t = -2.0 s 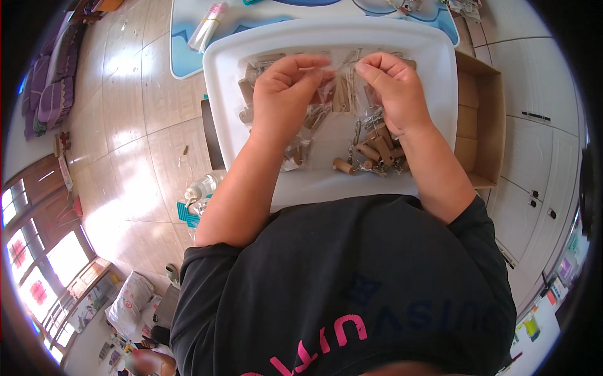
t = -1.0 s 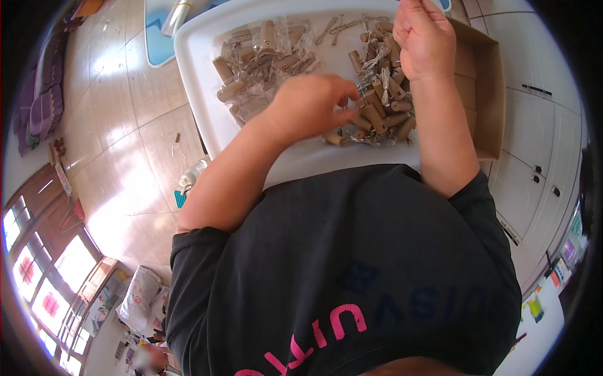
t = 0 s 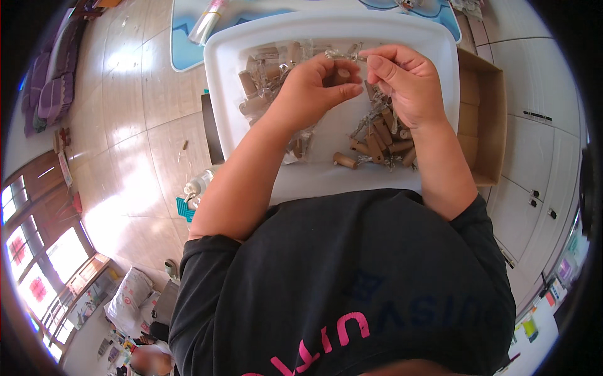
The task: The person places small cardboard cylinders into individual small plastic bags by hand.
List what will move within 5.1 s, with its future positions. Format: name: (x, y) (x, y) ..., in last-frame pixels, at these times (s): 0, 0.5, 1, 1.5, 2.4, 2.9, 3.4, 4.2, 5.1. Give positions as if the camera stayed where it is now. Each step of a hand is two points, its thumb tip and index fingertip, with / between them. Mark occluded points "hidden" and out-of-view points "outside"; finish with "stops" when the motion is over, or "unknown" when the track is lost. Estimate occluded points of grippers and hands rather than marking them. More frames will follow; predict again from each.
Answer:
cardboard cylinder with string: (337, 77) (331, 65) (343, 66) (351, 56) (349, 47) (376, 34) (364, 42) (339, 75) (331, 86)
small clear plastic bag: hidden hidden hidden hidden (188, 44) (290, 69) (308, 66) (316, 98) (331, 90)
left hand: (360, 89)/(354, 67) (327, 59)/(322, 51) (336, 62)/(330, 65) (278, 42)/(272, 34) (173, 41)/(173, 39) (277, 62)/(273, 55) (292, 65)/(290, 66) (336, 83)/(332, 69) (330, 61)/(335, 60)
right hand: (374, 58)/(365, 54) (369, 73)/(371, 72) (355, 72)/(352, 56) (365, 62)/(361, 49) (361, 58)/(362, 43) (385, 51)/(393, 31) (377, 56)/(381, 40) (352, 76)/(343, 62) (353, 71)/(347, 49)

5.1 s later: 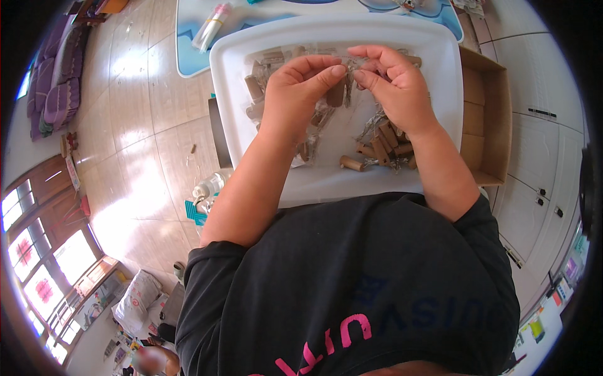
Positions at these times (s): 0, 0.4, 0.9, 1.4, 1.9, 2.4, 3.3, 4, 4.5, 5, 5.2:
cardboard cylinder with string: (336, 90) (340, 97) (351, 101) (338, 92) (339, 91) (337, 93) hidden hidden hidden hidden hidden
small clear plastic bag: (336, 94) (340, 97) (352, 100) (341, 90) (342, 91) (339, 93) hidden hidden hidden hidden hidden
cardboard cylinder with string: hidden hidden hidden hidden hidden hidden hidden (353, 118) (342, 97) (342, 78) (342, 81)
cardboard cylinder with string: hidden hidden hidden hidden hidden hidden hidden (352, 129) (355, 93) (343, 96) (341, 96)
left hand: (334, 65)/(339, 64) (338, 72)/(342, 70) (346, 76)/(349, 78) (322, 66)/(326, 63) (313, 68)/(321, 66) (319, 75)/(330, 74) (346, 94)/(359, 82) (363, 100)/(365, 109) (346, 77)/(349, 71) (337, 68)/(338, 62) (334, 60)/(338, 52)
right hand: (357, 75)/(351, 53) (354, 70)/(353, 60) (406, 38)/(395, 43) (362, 66)/(358, 66) (363, 64)/(360, 65) (356, 69)/(352, 73) (405, 31)/(394, 37) (382, 48)/(370, 48) (368, 62)/(365, 65) (388, 49)/(383, 45) (369, 61)/(367, 61)

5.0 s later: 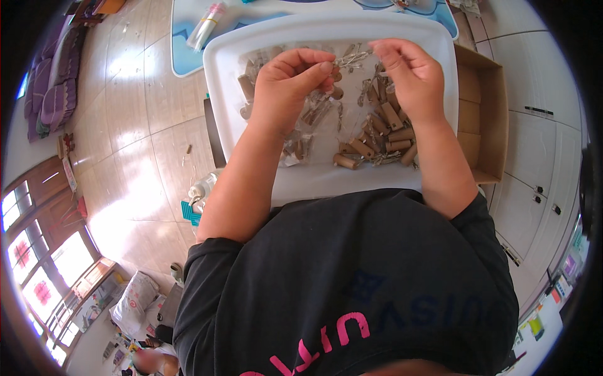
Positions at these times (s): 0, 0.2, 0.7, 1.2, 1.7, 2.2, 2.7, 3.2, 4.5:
cardboard cylinder with string: (334, 75) (334, 77) (335, 92) (344, 69) (346, 74) (388, 30) (409, 22) (405, 23) (352, 50)
cardboard cylinder with string: (336, 93) (334, 93) (351, 79) (371, 99) stops
left hand: (329, 65)/(330, 59) (326, 57)/(330, 49) (354, 83)/(362, 70) (348, 76)/(345, 59) (334, 62)/(343, 66) (290, 43)/(278, 37) (320, 71)/(318, 59) (326, 98)/(328, 95) (306, 59)/(304, 63)
right hand: (380, 46)/(375, 41) (362, 57)/(360, 58) (396, 42)/(384, 49) (404, 37)/(395, 38) (364, 73)/(356, 58) (406, 35)/(401, 23) (425, 33)/(421, 22) (424, 29)/(419, 24) (370, 60)/(369, 46)

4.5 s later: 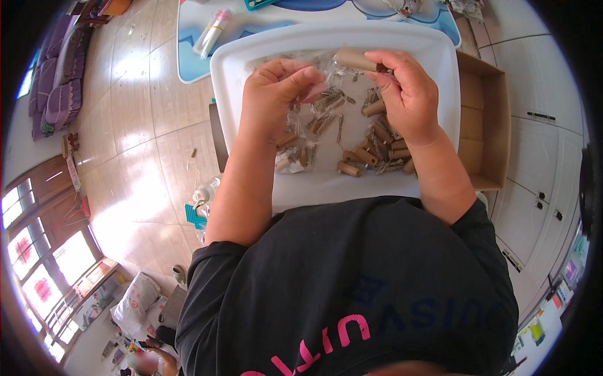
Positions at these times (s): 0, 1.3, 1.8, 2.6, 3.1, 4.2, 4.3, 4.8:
cardboard cylinder with string: (356, 60) (352, 74) (345, 90) (325, 93) (328, 98) (332, 101) (338, 100) (340, 101)
small clear plastic bag: (316, 77) (318, 98) (324, 115) (325, 96) (328, 100) (334, 99) (341, 98) (342, 99)
left hand: (311, 68)/(309, 72) (324, 80)/(326, 84) (336, 91)/(344, 95) (328, 72)/(337, 68) (328, 72)/(332, 68) (321, 72)/(325, 70) (323, 72)/(325, 70) (317, 78)/(326, 76)
right hand: (374, 70)/(373, 56) (370, 79)/(364, 63) (361, 91)/(352, 74) (353, 81)/(354, 71) (348, 90)/(347, 82) (390, 52)/(383, 57) (360, 71)/(356, 73) (362, 71)/(357, 75)

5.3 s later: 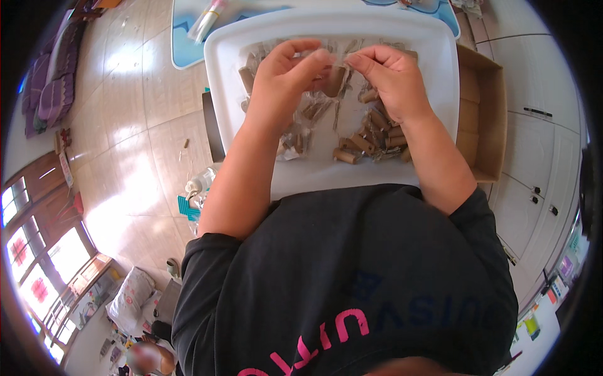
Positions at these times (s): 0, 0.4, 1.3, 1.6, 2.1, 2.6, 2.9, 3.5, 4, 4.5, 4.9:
cardboard cylinder with string: (334, 81) (257, 113) hidden hidden hidden hidden hidden hidden hidden hidden hidden
small clear plastic bag: (335, 81) (258, 114) hidden hidden hidden hidden hidden hidden hidden hidden hidden
cardboard cylinder with string: hidden hidden hidden (357, 76) (333, 57) (361, 41) (355, 42) (361, 43) (347, 49) (379, 30) (380, 30)
small clear plastic bag: hidden hidden hidden hidden hidden hidden hidden hidden (197, 29) (299, 64) (279, 61)
left hand: (316, 54)/(324, 53) (262, 77)/(260, 69) (346, 80)/(341, 64) (364, 90)/(350, 55) (328, 56)/(331, 51) (272, 34)/(270, 17) (342, 73)/(321, 46) (207, 12)/(192, 15) (187, 34)/(184, 35) (284, 47)/(278, 52) (258, 59)/(261, 45)
right hand: (352, 59)/(346, 61) (381, 31)/(378, 36) (356, 72)/(349, 65) (368, 58)/(357, 52) (362, 62)/(358, 56) (373, 49)/(367, 37) (375, 46)/(367, 37) (373, 49)/(368, 40) (364, 53)/(358, 40) (389, 41)/(393, 24) (393, 44)/(396, 23)

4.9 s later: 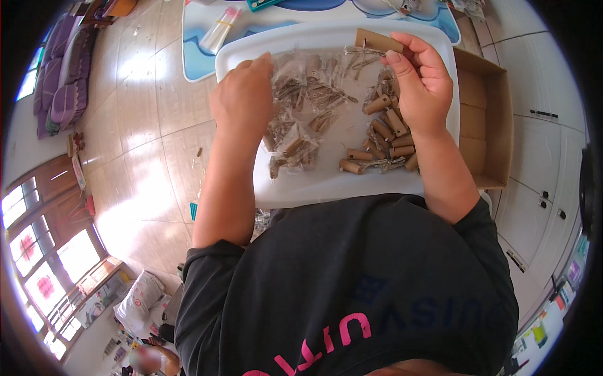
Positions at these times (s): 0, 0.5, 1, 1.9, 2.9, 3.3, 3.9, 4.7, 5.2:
cardboard cylinder with string: (379, 42) (368, 48) (357, 56) (344, 74) (359, 56) (352, 66) (347, 89) (328, 87) (327, 91)
small clear plastic bag: (285, 75) (295, 76) (306, 97) (314, 102) (316, 103) (319, 106) (322, 113) (327, 99) (328, 98)
left hand: (266, 74)/(268, 60) (288, 70)/(284, 75) (312, 86)/(306, 84) (325, 92)/(322, 80) (323, 87)/(314, 93) (324, 91)/(314, 99) (334, 100)/(336, 99) (332, 80)/(338, 74) (333, 87)/(334, 78)
right hand: (391, 55)/(393, 34) (379, 60)/(383, 42) (373, 67)/(374, 48) (362, 79)/(353, 61) (371, 69)/(368, 51) (366, 73)/(363, 56) (364, 88)/(354, 72) (358, 73)/(354, 68) (356, 75)/(357, 82)

